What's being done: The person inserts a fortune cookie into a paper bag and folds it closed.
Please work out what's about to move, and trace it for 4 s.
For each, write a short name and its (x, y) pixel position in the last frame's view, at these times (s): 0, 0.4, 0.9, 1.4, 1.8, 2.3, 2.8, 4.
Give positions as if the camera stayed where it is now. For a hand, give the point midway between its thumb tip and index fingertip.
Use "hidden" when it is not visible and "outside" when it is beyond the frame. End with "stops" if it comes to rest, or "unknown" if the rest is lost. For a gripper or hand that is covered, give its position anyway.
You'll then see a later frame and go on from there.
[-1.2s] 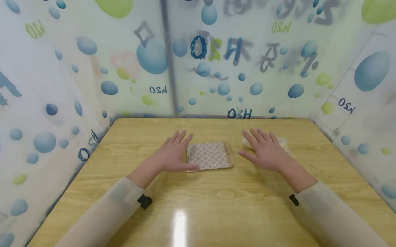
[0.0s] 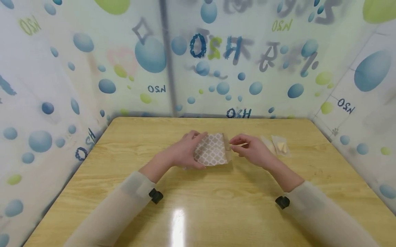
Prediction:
right hand: (227, 146) (224, 145) (221, 145) (216, 147) (218, 145) (218, 142) (218, 136) (228, 146)

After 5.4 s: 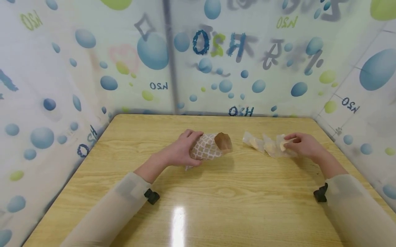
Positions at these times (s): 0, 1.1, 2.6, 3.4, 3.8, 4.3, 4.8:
wrapped fortune cookie: (285, 145) (235, 149) (225, 148) (227, 146) hidden hidden hidden
wrapped fortune cookie: (270, 146) (270, 146) (270, 146) (270, 146) (270, 146) (270, 146) (276, 151)
right hand: (282, 141) (234, 142) (228, 144) (228, 143) (254, 135) (266, 141) (266, 152)

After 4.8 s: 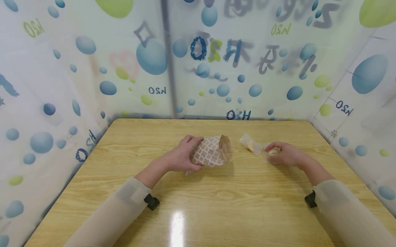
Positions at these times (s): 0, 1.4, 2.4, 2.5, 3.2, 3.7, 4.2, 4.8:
wrapped fortune cookie: (272, 152) (238, 148) (230, 149) (229, 149) (228, 149) (227, 148) (224, 147) (221, 145)
right hand: (263, 155) (239, 146) (227, 149) (226, 150) (226, 148) (225, 146) stops

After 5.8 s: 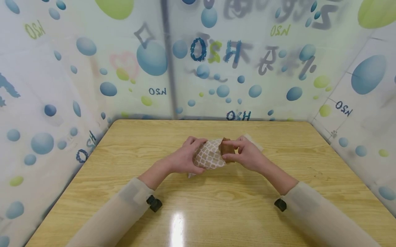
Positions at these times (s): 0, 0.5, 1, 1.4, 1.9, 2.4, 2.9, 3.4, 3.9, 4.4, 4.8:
wrapped fortune cookie: (253, 142) (253, 142) (253, 142) (253, 142) (248, 151) (243, 139) (230, 145) (224, 144) (224, 146) (221, 147) (220, 147)
right hand: (220, 150) (220, 151) (242, 141) (248, 142) (243, 149) (243, 139) (229, 143) (225, 143) (220, 146) (228, 141) (224, 143)

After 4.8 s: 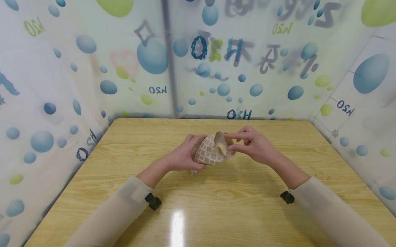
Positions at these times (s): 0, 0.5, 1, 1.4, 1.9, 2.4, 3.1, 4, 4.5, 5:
patterned paper bag: (210, 150) (209, 152) (210, 152) (211, 143) (221, 146) (219, 153) (218, 152) (216, 152) stops
wrapped fortune cookie: (222, 148) (220, 149) (220, 148) (219, 139) (225, 137) hidden hidden hidden hidden hidden
left hand: (202, 152) (203, 153) (203, 153) (203, 147) (214, 143) (214, 145) (212, 140) (209, 144) stops
right hand: (224, 143) (221, 146) (221, 146) (225, 133) (224, 133) (222, 138) (223, 135) (221, 145) (219, 146) (218, 148)

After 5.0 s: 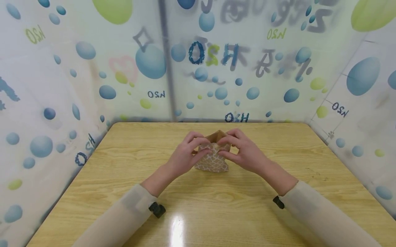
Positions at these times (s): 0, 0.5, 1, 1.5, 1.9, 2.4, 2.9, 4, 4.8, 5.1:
patterned paper bag: (213, 154) (212, 155) (212, 156) (213, 159) (214, 157) (213, 161) (214, 160) (218, 159) (218, 161) (218, 166)
right hand: (216, 151) (216, 151) (216, 153) (216, 143) (219, 148) (222, 147) (224, 148) (221, 145) (222, 144) (226, 152)

